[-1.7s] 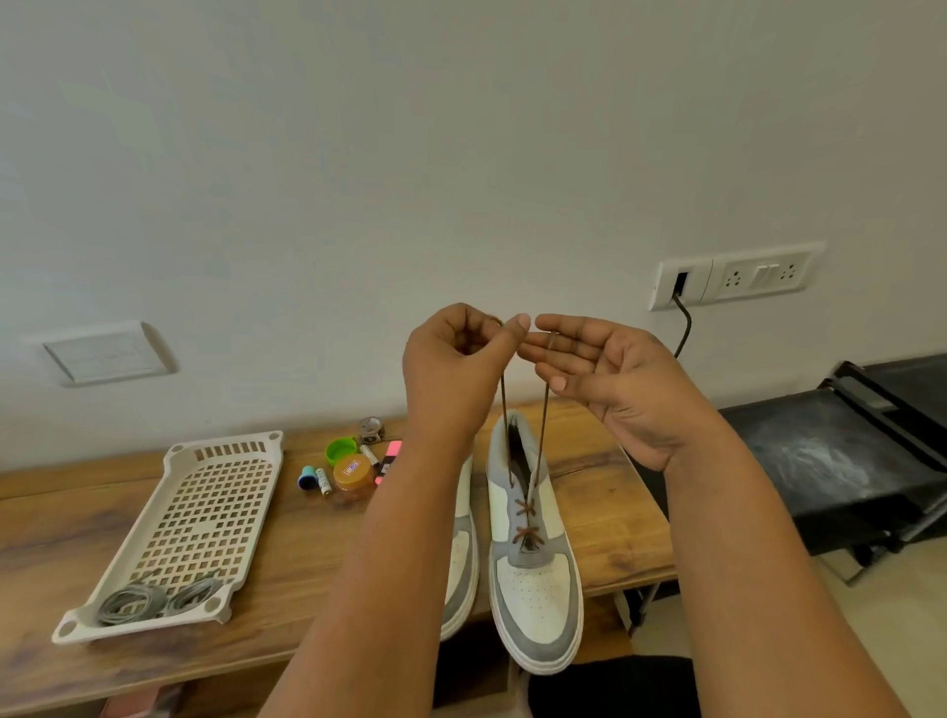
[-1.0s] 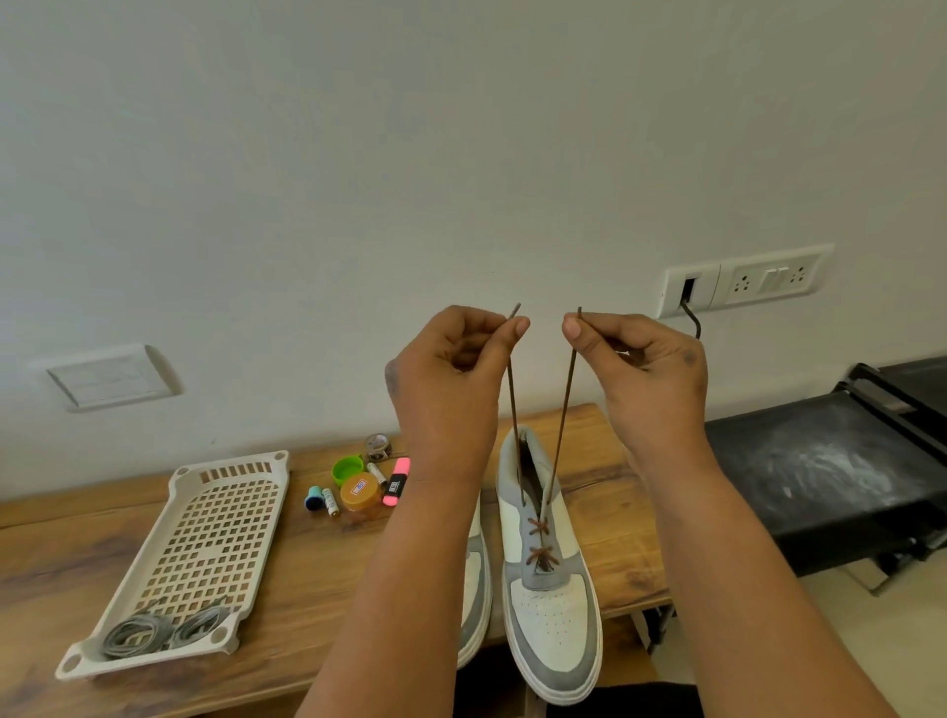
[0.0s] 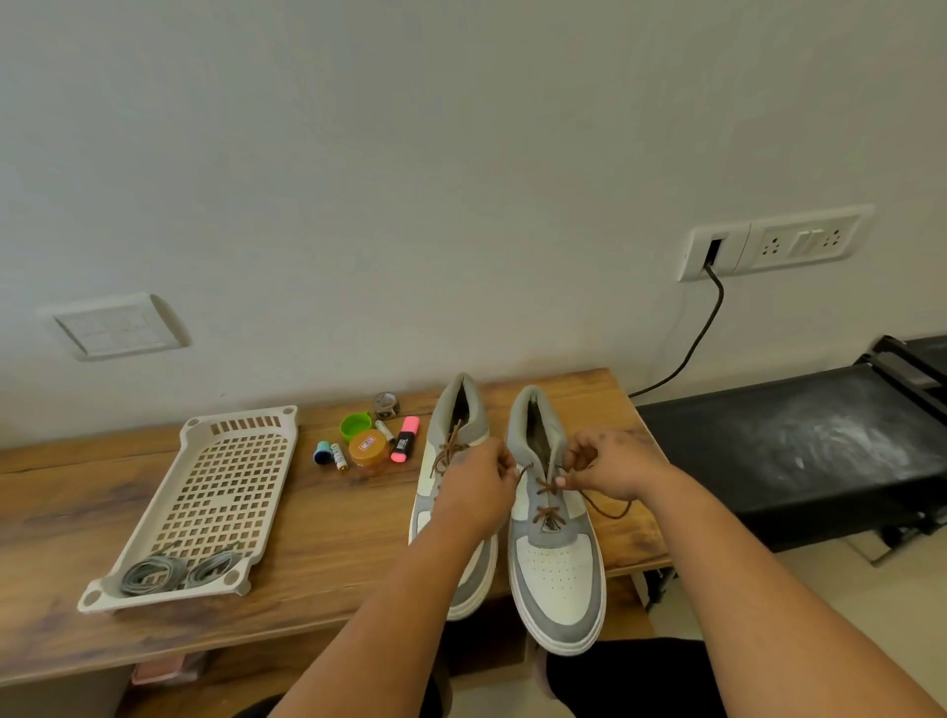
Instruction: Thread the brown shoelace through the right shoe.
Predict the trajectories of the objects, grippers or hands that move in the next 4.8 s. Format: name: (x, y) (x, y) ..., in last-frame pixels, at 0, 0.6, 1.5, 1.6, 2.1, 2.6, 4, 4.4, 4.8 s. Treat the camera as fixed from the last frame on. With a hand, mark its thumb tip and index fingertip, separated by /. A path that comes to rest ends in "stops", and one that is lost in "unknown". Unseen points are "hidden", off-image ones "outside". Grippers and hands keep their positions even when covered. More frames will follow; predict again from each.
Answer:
left hand: (511, 465)/(510, 466) (545, 463)/(547, 434) (527, 473)/(520, 471) (542, 489)/(524, 506) (547, 500)/(538, 502) (545, 491)/(540, 489) (524, 469)/(536, 448) (524, 465)/(531, 451) (523, 464)/(512, 442)
right hand: (553, 484)/(563, 465) (561, 444)/(566, 458) (560, 468)/(573, 467) (564, 476)/(575, 474) (563, 514)/(560, 499) (555, 523)/(558, 501) (564, 441)/(563, 456) (570, 443)/(565, 455) (570, 454)/(569, 459)

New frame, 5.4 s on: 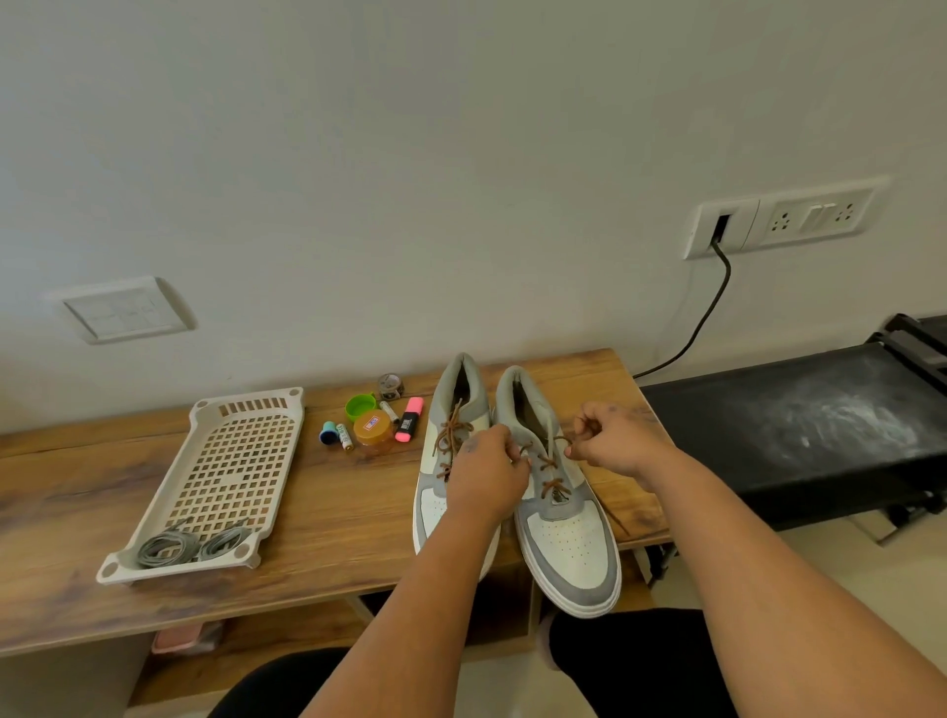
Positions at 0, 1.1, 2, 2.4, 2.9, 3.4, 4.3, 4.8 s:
left hand: (524, 455)/(515, 455) (550, 493)/(544, 491) (541, 486)/(541, 475) (542, 479)/(547, 473) (537, 483)/(538, 476) (553, 483)/(552, 478) (529, 466)/(528, 456) (527, 451)/(517, 431)
right hand: (569, 453)/(573, 438) (559, 500)/(560, 486) (560, 494)/(558, 483) (557, 481)/(556, 476) (576, 474)/(562, 462) (566, 472)/(553, 457) (541, 459)/(542, 456) (560, 437)/(548, 430)

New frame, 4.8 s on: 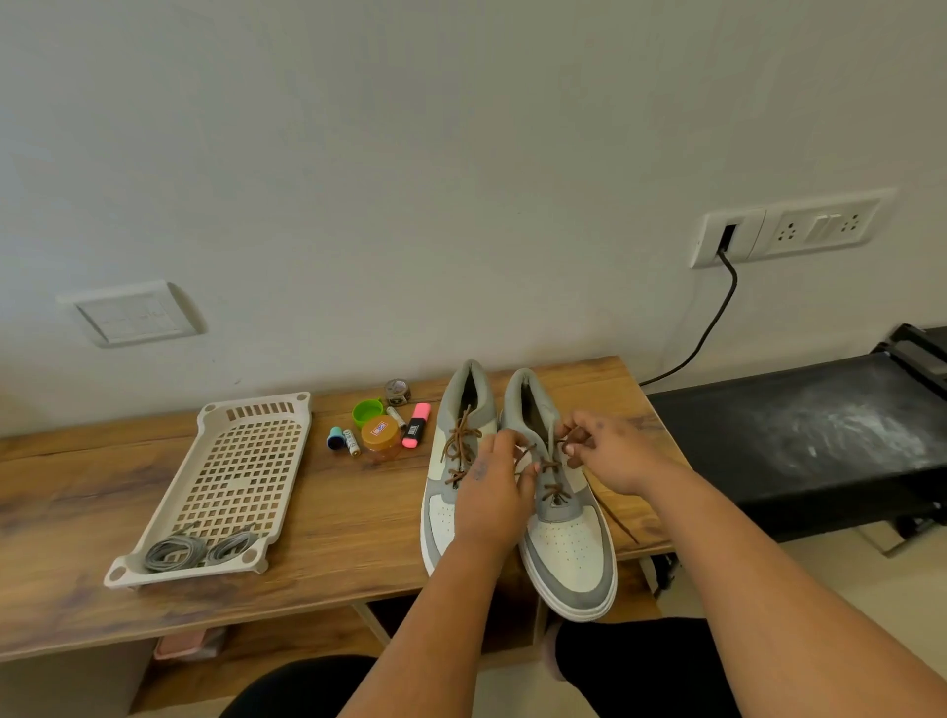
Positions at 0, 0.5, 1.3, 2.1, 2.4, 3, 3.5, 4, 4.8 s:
brown shoelace: (553, 468) (552, 469) (558, 464) (563, 449) (567, 443) (556, 464) (554, 469) stops
left hand: (536, 458)/(525, 438) (525, 438)/(521, 443) (461, 355)/(471, 356) (548, 220)/(535, 194) (576, 209)/(572, 198) (513, 363)/(516, 359) (533, 451)/(532, 432) (518, 467)/(547, 425) (543, 450)/(526, 445)
right hand: (568, 445)/(556, 437) (559, 444)/(562, 445) (595, 369)/(582, 382) (592, 231)/(587, 228) (594, 225)/(597, 208) (632, 339)/(618, 347) (558, 443)/(563, 441) (570, 420)/(573, 438) (560, 434)/(571, 444)

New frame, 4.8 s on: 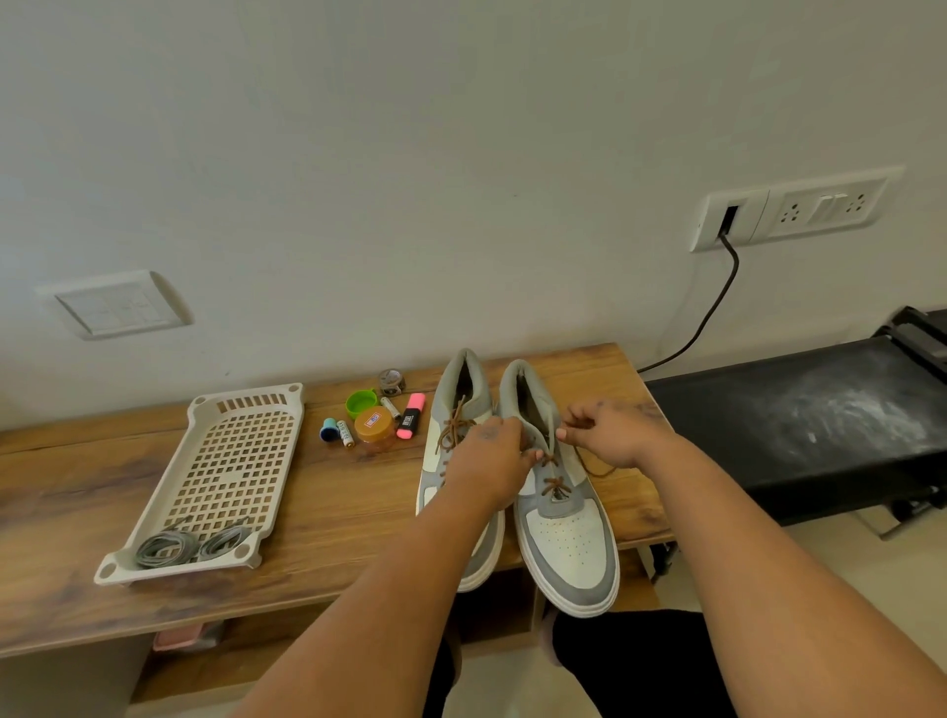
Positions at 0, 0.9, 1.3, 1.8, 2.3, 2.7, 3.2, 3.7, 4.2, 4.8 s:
left hand: (539, 441)/(523, 436) (542, 441)/(531, 461) (551, 452)/(547, 458) (551, 449)/(550, 465) (528, 443)/(536, 460) (549, 474)/(536, 471) (553, 470)/(540, 467) (536, 458)/(531, 458) (543, 476)/(539, 468) (530, 446)/(523, 440)
right hand: (557, 425)/(568, 434) (555, 430)/(560, 430) (556, 437)/(557, 434) (555, 440)/(557, 436) (555, 433)/(567, 431) (542, 460)/(552, 467) (553, 451)/(551, 465) (560, 481)/(554, 468) (554, 476)/(555, 464) (554, 454)/(557, 442)

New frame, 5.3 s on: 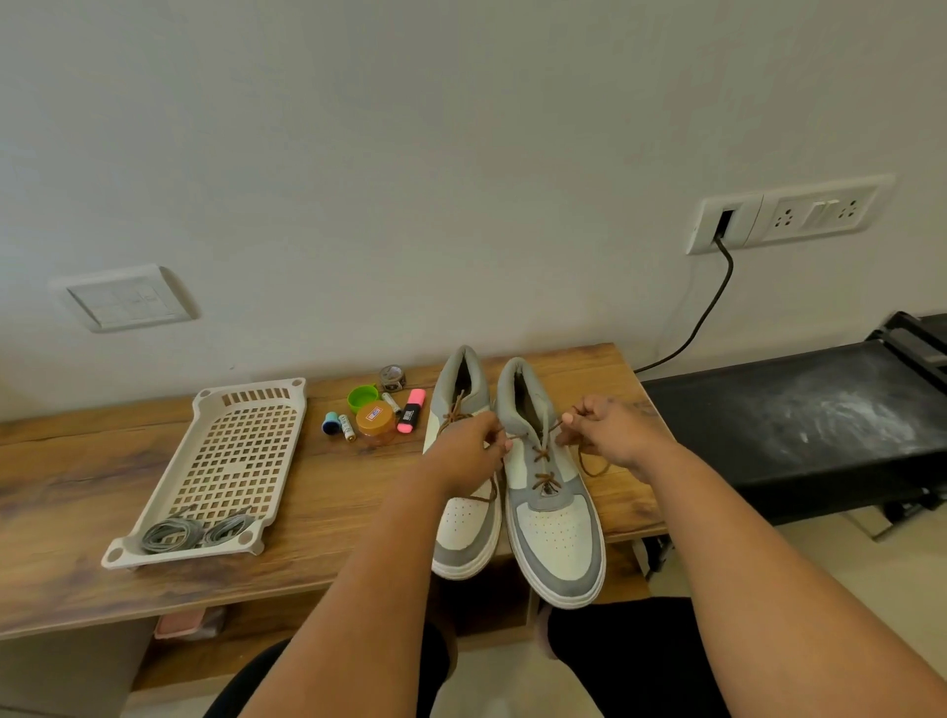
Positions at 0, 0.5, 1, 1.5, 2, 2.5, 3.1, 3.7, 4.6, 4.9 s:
brown shoelace: (543, 454) (542, 454) (542, 454) (543, 457) (549, 451) (549, 444) (550, 438) (543, 458) (549, 480) (551, 470)
left hand: (509, 438)/(505, 445) (515, 432)/(508, 436) (542, 481)/(538, 483) (509, 423)/(504, 443) (520, 283)/(532, 323) (535, 241)/(533, 239) (535, 219)/(549, 222) (523, 443)/(505, 435) (548, 423)/(540, 445) (537, 435)/(550, 440)
right hand: (564, 416)/(563, 423) (558, 425)/(561, 428) (563, 450)/(559, 442) (558, 422)/(552, 448) (584, 297)/(576, 331) (573, 240)/(578, 234) (596, 213)/(579, 215) (555, 444)/(562, 430) (541, 463)/(542, 462) (562, 419)/(566, 425)

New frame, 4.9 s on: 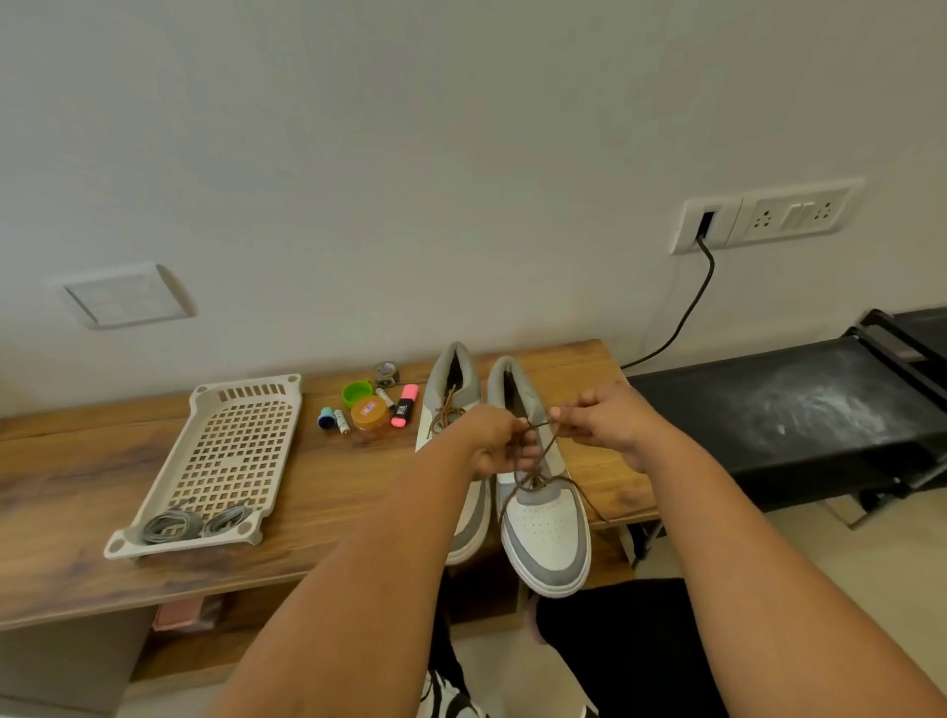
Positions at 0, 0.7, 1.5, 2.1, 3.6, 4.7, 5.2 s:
left hand: (525, 428)/(537, 433) (528, 416)/(526, 411) (537, 412)/(528, 414) (531, 415)/(525, 428) (512, 436)/(506, 444) (526, 434)/(519, 434) (519, 440)/(510, 447)
right hand: (549, 413)/(552, 418) (539, 393)/(525, 384) (554, 424)/(547, 409) (537, 435)/(540, 419) (556, 438)/(569, 439) (534, 443)/(539, 441) (543, 433)/(546, 435)

